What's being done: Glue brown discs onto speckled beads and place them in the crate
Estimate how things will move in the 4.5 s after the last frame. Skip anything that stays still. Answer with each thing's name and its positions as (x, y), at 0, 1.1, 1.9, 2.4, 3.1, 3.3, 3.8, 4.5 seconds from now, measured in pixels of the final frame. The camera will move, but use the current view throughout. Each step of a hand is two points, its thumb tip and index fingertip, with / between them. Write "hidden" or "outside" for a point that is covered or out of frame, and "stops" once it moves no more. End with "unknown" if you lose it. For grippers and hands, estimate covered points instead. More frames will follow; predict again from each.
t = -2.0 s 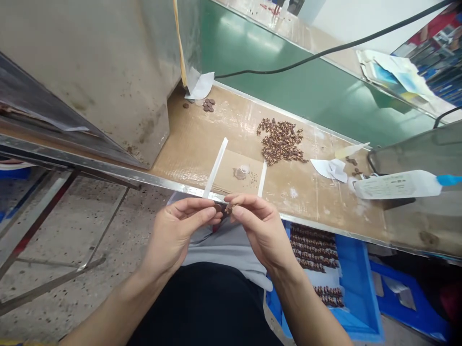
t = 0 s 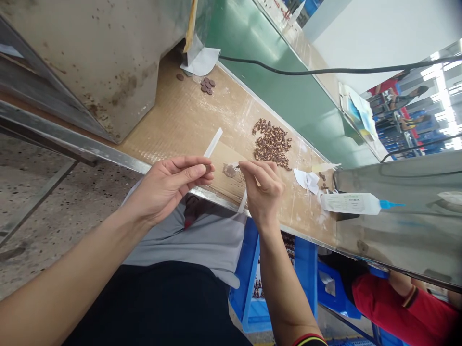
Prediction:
speckled brown bead: (237, 167) hidden hidden hidden (257, 196) (254, 195) (250, 193) (251, 200)
left hand: (209, 167)/(210, 162) (197, 182)/(209, 175) unknown

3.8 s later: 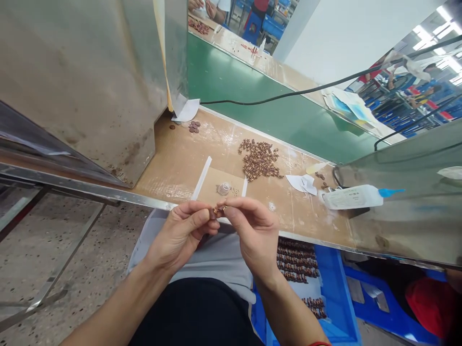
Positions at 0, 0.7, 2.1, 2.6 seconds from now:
brown disc: (212, 213) (215, 215) (285, 189) hidden
speckled brown bead: (220, 210) (221, 214) (287, 190) hidden
right hand: (226, 208)/(227, 204) (228, 216)/(228, 213) (291, 190)/(284, 187) (285, 190)/(280, 189)

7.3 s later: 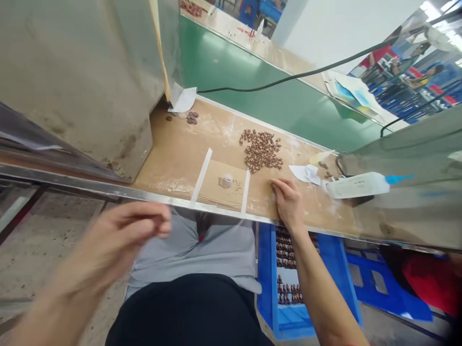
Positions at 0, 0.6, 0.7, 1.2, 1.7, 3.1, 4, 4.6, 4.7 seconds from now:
speckled brown bead: hidden (244, 178) (236, 177) (226, 177) (226, 176) (227, 178) (231, 186) (215, 201) (215, 202)
left hand: (154, 221)/(152, 212) (204, 205)/(204, 197) (204, 202)/(203, 193) (209, 200)/(209, 193) (209, 200)/(208, 192) (208, 200)/(208, 193) (205, 199)/(208, 194) (208, 203)/(206, 200) (208, 203)/(205, 200)
right hand: (276, 184)/(268, 180) (251, 179)/(248, 175) (242, 176)/(237, 174) (233, 175)/(226, 177) (234, 175)/(226, 175) (234, 178)/(227, 177) (240, 186)/(236, 182) (221, 200)/(220, 196) (221, 200)/(220, 196)

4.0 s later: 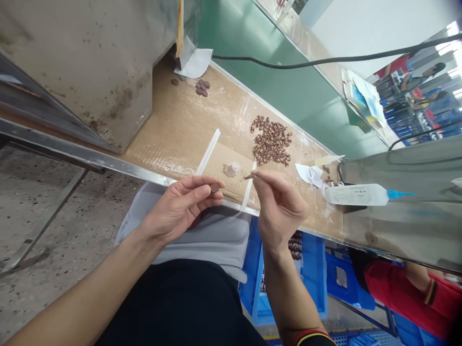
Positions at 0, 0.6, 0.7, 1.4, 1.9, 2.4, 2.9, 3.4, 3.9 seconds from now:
brown disc: (214, 188) (218, 194) (218, 194) (220, 195) (224, 197) (231, 197) (276, 181) stops
speckled brown bead: (248, 177) (227, 192) (227, 193) (228, 193) (230, 196) (237, 197) (279, 182) stops
left hand: (213, 187)/(216, 181) (219, 193)/(215, 188) (219, 193)/(214, 188) (220, 194)/(216, 189) (224, 195)/(220, 191) (232, 196)/(226, 193) (228, 181)/(230, 181) (221, 180)/(219, 180) (222, 181)/(221, 180)
right hand: (258, 179)/(258, 174) (234, 191)/(235, 187) (234, 192)/(234, 188) (235, 194)/(235, 190) (236, 198)/(235, 197) (241, 201)/(241, 198) (281, 186)/(278, 181) (282, 183)/(275, 180) (283, 182)/(277, 179)

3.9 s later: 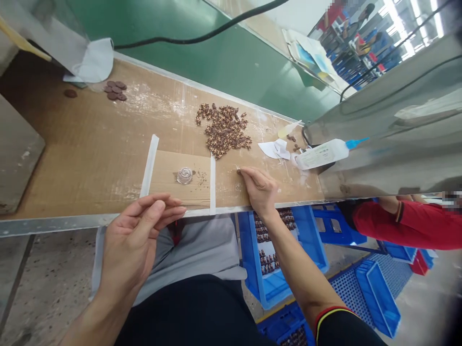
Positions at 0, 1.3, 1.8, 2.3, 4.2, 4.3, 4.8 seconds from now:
brown disc: (238, 171) (299, 214) hidden hidden hidden hidden hidden
speckled brown bead: (240, 171) (300, 215) hidden hidden hidden hidden hidden
speckled brown bead: hidden hidden hidden hidden (244, 162) (244, 162) (235, 172)
right hand: (246, 172)/(239, 171) (303, 218)/(300, 215) (294, 228)/(296, 228) (302, 227)/(301, 230) (247, 162)/(247, 162) (246, 163)/(247, 163) (237, 174)/(237, 170)

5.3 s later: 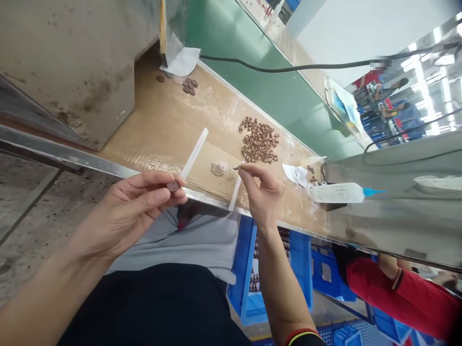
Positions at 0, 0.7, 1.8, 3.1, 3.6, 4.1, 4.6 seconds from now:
brown disc: (173, 186) (167, 191) (189, 191) (196, 197) (196, 197) (198, 196) (201, 196)
speckled brown bead: (236, 168) (220, 166) (227, 161) (208, 193) stops
left hand: (171, 191)/(171, 180) (164, 194)/(168, 185) (190, 191)/(191, 185) (196, 194)/(196, 190) (197, 195)/(196, 192) (198, 195)/(195, 191) (203, 192)/(198, 191)
right hand: (243, 170)/(241, 168) (231, 165)/(222, 166) (237, 161)/(228, 161) (215, 193)/(216, 188) (212, 195)/(214, 190) (212, 199)/(212, 195) (214, 200)/(211, 197)

